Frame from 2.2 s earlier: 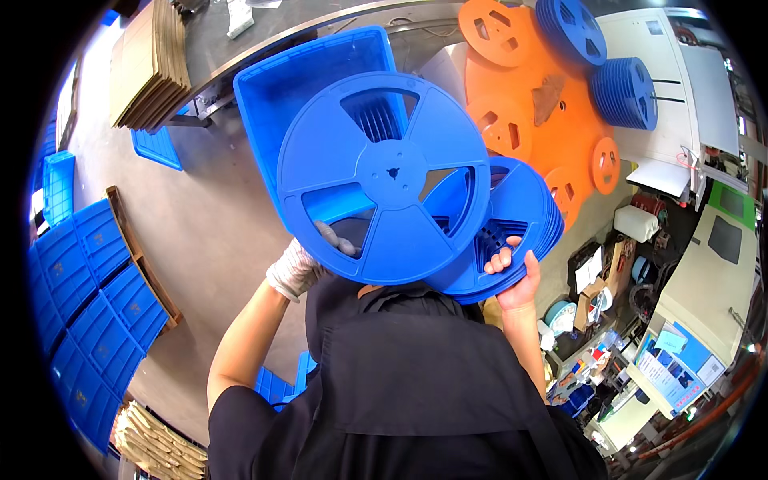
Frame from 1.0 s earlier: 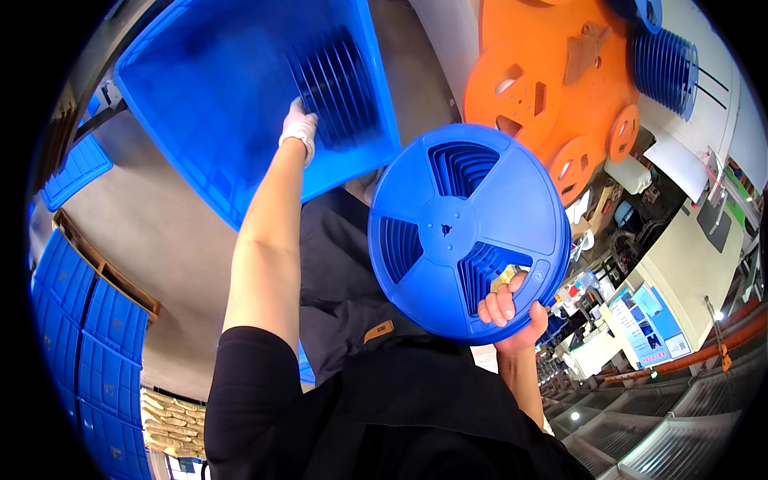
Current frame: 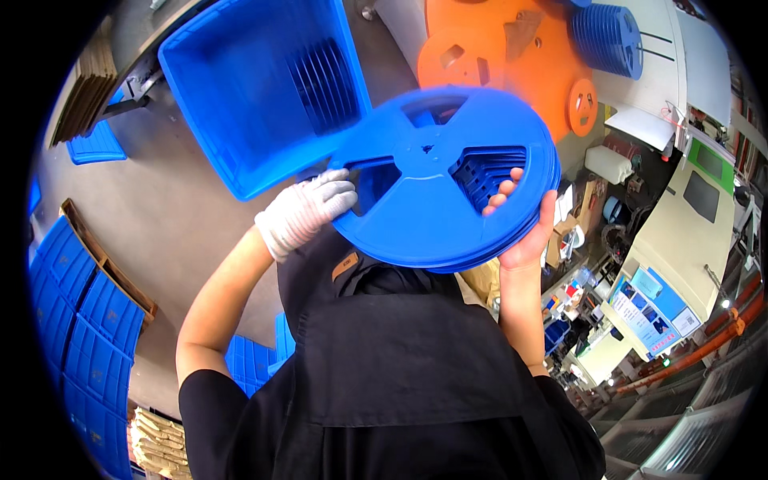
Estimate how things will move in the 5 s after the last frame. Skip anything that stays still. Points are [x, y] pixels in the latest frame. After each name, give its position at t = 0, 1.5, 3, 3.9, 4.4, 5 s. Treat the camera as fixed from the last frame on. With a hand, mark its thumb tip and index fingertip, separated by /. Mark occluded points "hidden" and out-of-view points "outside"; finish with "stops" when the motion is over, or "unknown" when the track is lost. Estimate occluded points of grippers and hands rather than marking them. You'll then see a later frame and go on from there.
stack of blue plastic reels: [462, 192] [428, 144] [445, 183] [482, 183] [451, 174] [412, 144]
blue plastic reel: [430, 156] [280, 97] [289, 97] hidden hidden hidden
blue plastic reel: hidden [399, 114] [430, 181] [352, 126] [297, 124] [278, 96]
blue plastic reel: hidden hidden hidden [467, 169] [433, 166] [393, 144]
left hand: [334, 209]/[352, 197] [283, 118]/[280, 113] [349, 157]/[346, 132] [306, 244]/[315, 216] [245, 227]/[253, 201] [283, 129]/[280, 121]
right hand: [557, 191]/[515, 166] [484, 171]/[462, 171] [563, 217]/[530, 231] [548, 188]/[505, 176] [521, 188]/[494, 181] [490, 171]/[451, 170]

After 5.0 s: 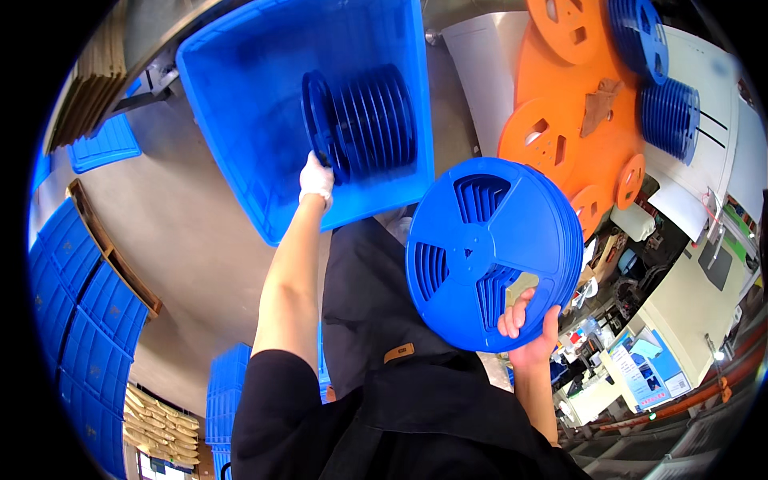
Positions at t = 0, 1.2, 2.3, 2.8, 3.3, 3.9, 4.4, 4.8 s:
stack of blue plastic reels: [490, 253] [498, 311] [534, 298] [500, 268] [469, 244] [519, 264] [511, 295] [516, 299]
blue plastic reel: [323, 126] [343, 179] hidden hidden hidden hidden hidden hidden
blue plastic reel: [470, 252] [494, 296] [376, 231] [283, 160] [328, 131] [331, 138] hidden hidden
blue plastic reel: hidden hidden [526, 308] [484, 287] [448, 243] [497, 291] [519, 304] [513, 310]
left hand: [324, 168]/[321, 156] [403, 269]/[413, 231] [303, 338]/[309, 297] [287, 211]/[286, 197] [326, 160]/[325, 150] [326, 189]/[316, 161] [538, 354]/[572, 316] [387, 303]/[399, 267]
right hand: [563, 306]/[525, 294] [605, 341]/[575, 349] [600, 312]/[575, 300] [519, 323]/[511, 312] [506, 294]/[496, 289] [575, 329]/[541, 299] [617, 330]/[587, 324] [622, 320]/[596, 312]

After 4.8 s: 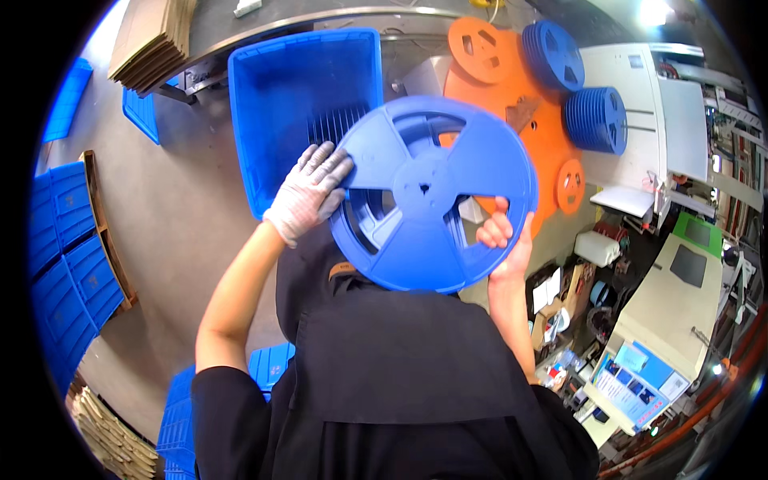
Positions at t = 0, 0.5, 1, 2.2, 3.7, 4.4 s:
stack of blue plastic reels: [432, 194] [454, 191] [464, 195] [407, 186] [448, 178] [440, 181]
blue plastic reel: [425, 188] [422, 170] [331, 127] [304, 147] [285, 132] hidden
blue plastic reel: hidden hidden [451, 191] [402, 186] [398, 156] [315, 147]
left hand: [339, 196]/[348, 159] [335, 221]/[352, 210] [277, 208]/[285, 188] [307, 159]/[297, 151] [314, 205]/[323, 189] [264, 219]/[269, 204]
right hand: [535, 211]/[501, 196] [547, 181]/[502, 165] [504, 191]/[487, 190] [485, 208]/[458, 196] [520, 167]/[484, 156] [490, 193]/[474, 194]

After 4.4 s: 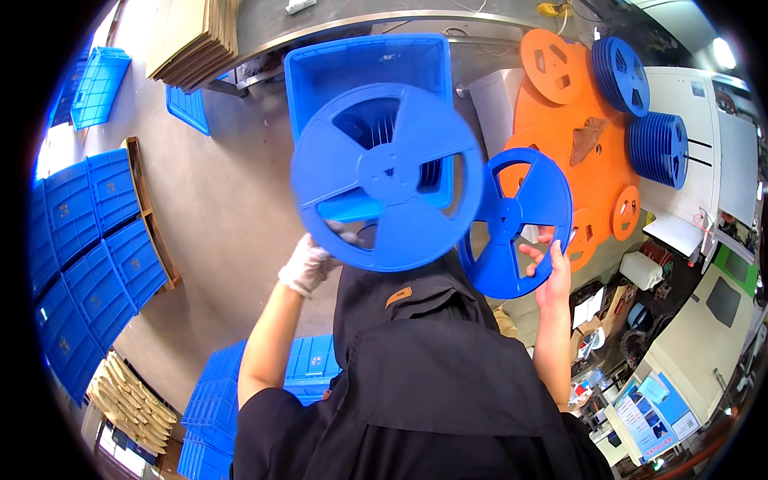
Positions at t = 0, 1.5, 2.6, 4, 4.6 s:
stack of blue plastic reels: [512, 221] [482, 205] [484, 206] hidden hidden
left hand: [334, 247]/[338, 227] [392, 179]/[392, 142] [389, 231]/[405, 223] [388, 177]/[374, 162] [434, 230]/[426, 220]
right hand: [559, 240]/[543, 239] [563, 249]/[545, 248] [606, 232]/[564, 196] [524, 266]/[515, 266] [597, 86]/[604, 89]

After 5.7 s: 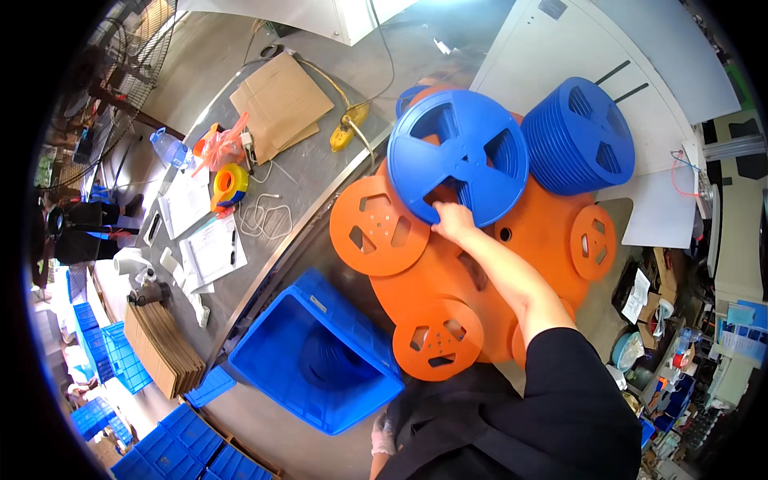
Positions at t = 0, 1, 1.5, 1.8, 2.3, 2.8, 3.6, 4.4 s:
stack of blue plastic reels: [457, 158] [430, 342] [415, 386] [384, 446] [383, 456] [395, 453] [425, 441] [416, 438]
blue plastic reel: [463, 156] [431, 348] [428, 386] [371, 460] [372, 467] [367, 473] [319, 440] [328, 424]
left hand: [390, 419]/[385, 412] [351, 451]/[347, 442] [356, 439]/[351, 431] [310, 446]/[298, 435] outside outside/[360, 477] [327, 474]/[324, 460] [347, 437]/[327, 431]
right hand: [434, 228]/[435, 208] [428, 394]/[427, 384] [405, 427]/[410, 407] [465, 464]/[443, 469] outside outside [453, 461]/[437, 460] outside/[454, 479]

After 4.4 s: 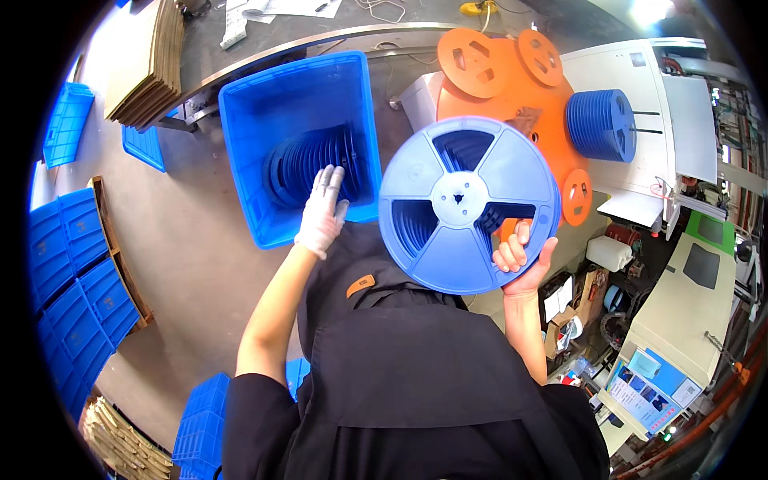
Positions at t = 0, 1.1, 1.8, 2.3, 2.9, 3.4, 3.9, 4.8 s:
stack of blue plastic reels: [466, 204] [456, 218] [481, 213] [466, 216] [469, 224] [473, 200] [452, 211] [489, 213]
blue plastic reel: [458, 199] [444, 202] [353, 170] [331, 171] [350, 163] hidden hidden hidden
blue plastic reel: hidden hidden [471, 203] [452, 208] [455, 216] [466, 198] [442, 207] [366, 168]
left hand: [345, 200]/[342, 168] [369, 258]/[392, 223] [301, 238]/[306, 220] [294, 230]/[295, 214] [340, 195]/[326, 175] [366, 216]/[389, 192] [405, 204]/[407, 167] [312, 253]/[316, 228]
right hand: [558, 239]/[526, 242] [560, 232]/[527, 240] [535, 202]/[504, 203] [525, 211]/[498, 213] [520, 220]/[495, 223] [569, 251]/[538, 255] [560, 249]/[528, 259] [516, 201]/[496, 203]

